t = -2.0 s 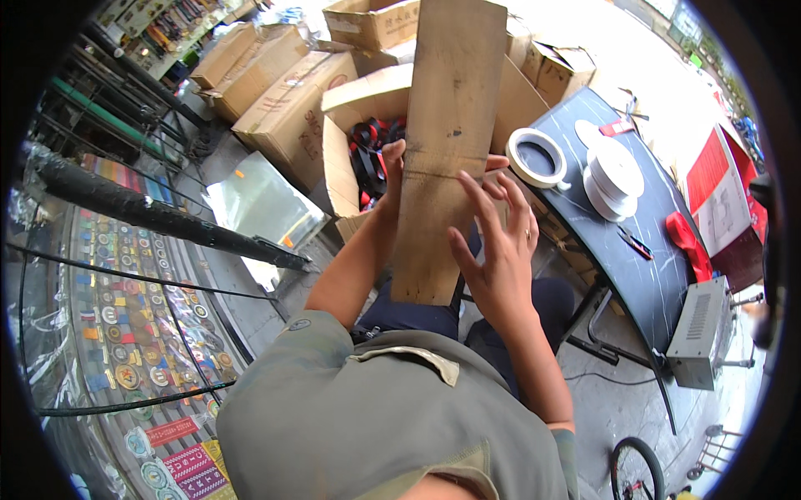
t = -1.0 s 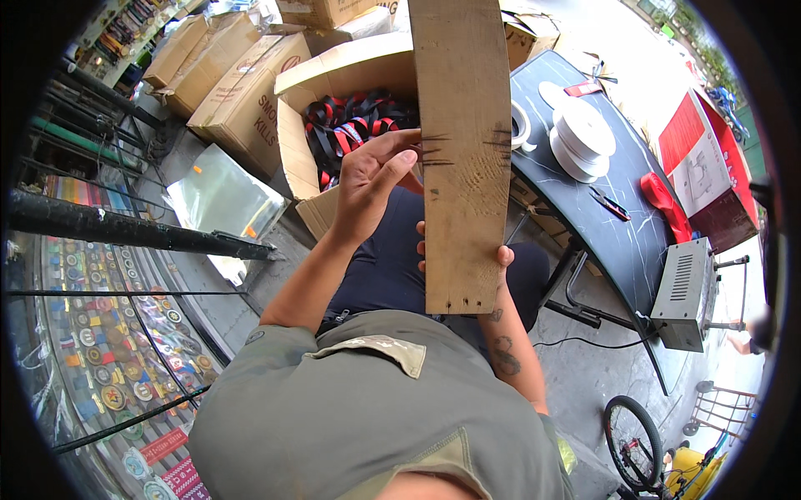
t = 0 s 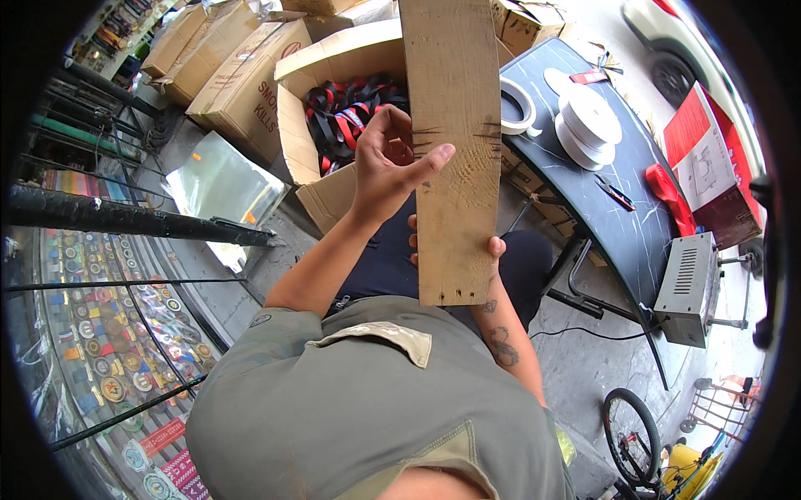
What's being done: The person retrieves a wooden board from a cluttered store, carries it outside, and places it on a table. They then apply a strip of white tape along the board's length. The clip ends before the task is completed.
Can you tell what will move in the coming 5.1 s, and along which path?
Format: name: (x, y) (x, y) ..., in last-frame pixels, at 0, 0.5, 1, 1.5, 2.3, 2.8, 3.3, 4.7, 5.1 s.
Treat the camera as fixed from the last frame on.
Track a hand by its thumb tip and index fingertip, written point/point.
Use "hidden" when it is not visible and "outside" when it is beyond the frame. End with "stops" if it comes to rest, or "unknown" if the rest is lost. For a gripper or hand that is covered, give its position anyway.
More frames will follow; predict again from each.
wooden board: (454, 144) (437, 141) (435, 151) (544, 216) (563, 192) (580, 190) stops
white ribbon spool: (592, 117) (592, 117) (592, 117) (592, 117) (592, 117) (592, 117) (592, 117) (542, 169) (516, 195)
left hand: (444, 145)/(419, 134) (438, 148)/(423, 132) (459, 193)/(447, 169) (444, 136)/(434, 132) (505, 63)/(512, 60) (351, 89)/(438, 92) (424, 210)/(390, 168) (555, 199)/(557, 132) (530, 232)/(540, 144)
right hand: (495, 243)/(421, 204) (488, 235)/(425, 213) (481, 276)/(533, 202) (592, 325)/(629, 263) (612, 277)/(639, 226) (503, 299)/(499, 264) (527, 262)/(543, 249) (595, 204)/(612, 181) (568, 218)/(587, 193)

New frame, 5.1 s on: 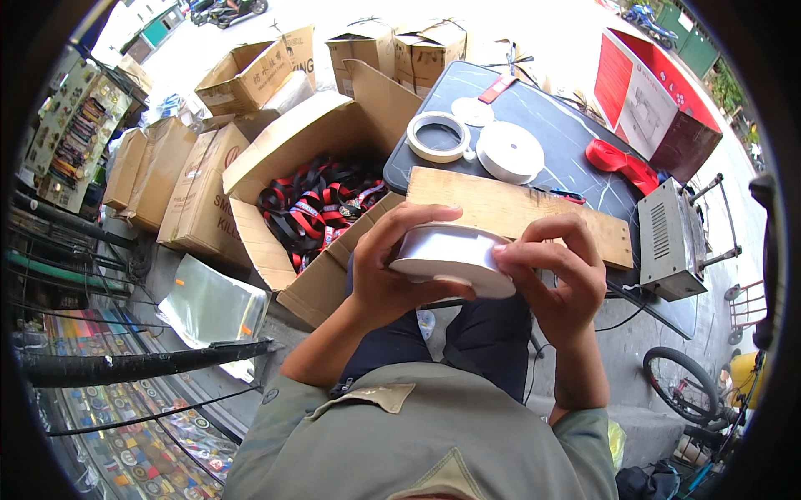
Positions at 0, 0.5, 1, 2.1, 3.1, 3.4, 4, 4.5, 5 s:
white ribbon spool: (451, 259) (440, 291) (434, 326) (430, 357) (434, 356) (431, 354) (434, 360) (423, 361) (406, 351)
left hand: (468, 295)/(447, 212) (409, 330)/(448, 218) (425, 358)/(450, 283) (444, 378)/(461, 341) (448, 376)/(469, 336) (445, 372)/(465, 327) (452, 373)/(457, 332) (443, 344)/(442, 331) (416, 329)/(412, 323)
right hand: (498, 270)/(502, 246) (483, 325)/(484, 304) (464, 316)/(441, 295) (470, 353)/(464, 336) (475, 347)/(469, 335) (470, 342)/(468, 333) (471, 358)/(473, 338) (449, 346)/(451, 326) (555, 267)/(576, 200)

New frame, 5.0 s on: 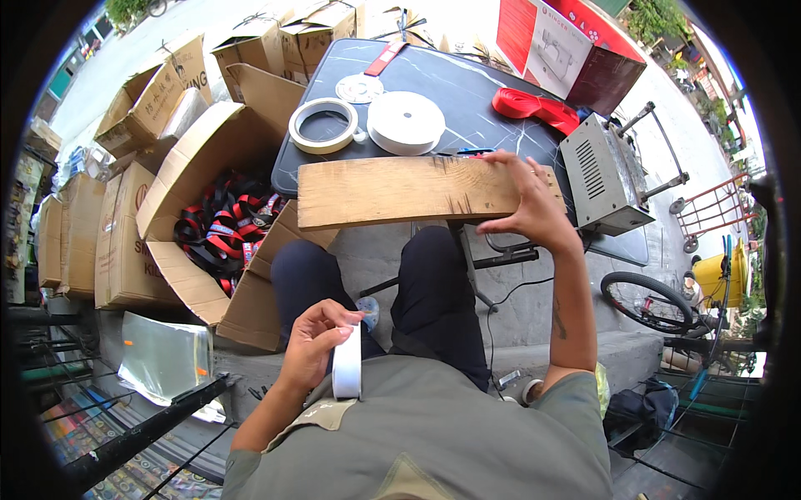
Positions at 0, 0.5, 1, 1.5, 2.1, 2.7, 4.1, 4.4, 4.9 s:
wooden board: (432, 189) (404, 180) stops
white ribbon spool: (347, 359) (351, 351) (366, 326) (464, 242) (539, 197) (547, 198) (544, 200) (541, 197) (538, 196)
left hand: (348, 335)/(343, 329) (346, 317)/(343, 316) (338, 285)/(347, 289) (394, 201)/(390, 198) (393, 171)/(378, 164) (393, 178)/(379, 174) (395, 181)/(381, 168) (390, 179)/(382, 159) (384, 185)/(391, 186)
right hand: (480, 231)/(489, 157) (426, 222)/(455, 145) (372, 384)/(373, 305) (462, 272)/(501, 221) (546, 200)/(517, 167) (553, 200)/(516, 168) (544, 203)/(514, 173) stops

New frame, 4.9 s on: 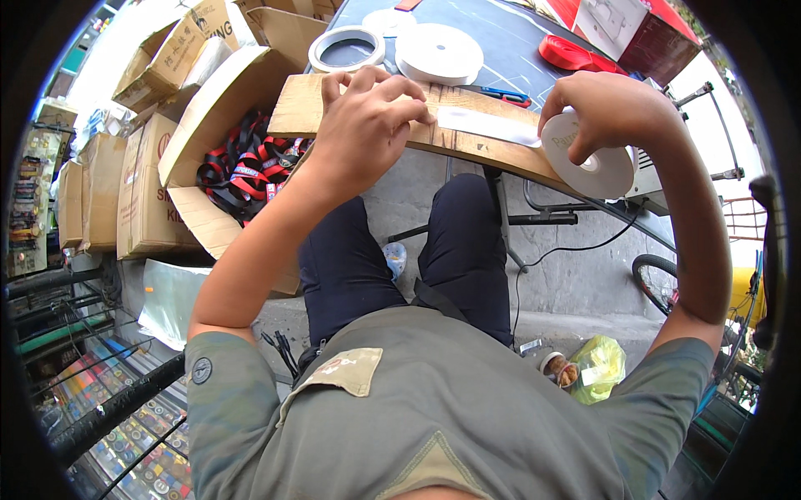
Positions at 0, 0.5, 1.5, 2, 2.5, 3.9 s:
wooden board: (438, 121) (453, 123) (341, 203) (423, 60) (175, 73) (142, 114)
white ribbon spool: (587, 154) (600, 163) (613, 242) (587, 211) (436, 263) (481, 229)
left hand: (413, 122)/(421, 123) (410, 156)/(428, 113) (276, 254)/(291, 205) (320, 239)/(283, 155) (164, 119)/(229, 60) (123, 196)/(197, 60)
right hand: (586, 160)/(558, 123) (610, 175)/(556, 133) (601, 267)/(599, 225) (561, 244)/(608, 131) (421, 275)/(451, 159) (423, 226)/(454, 190)

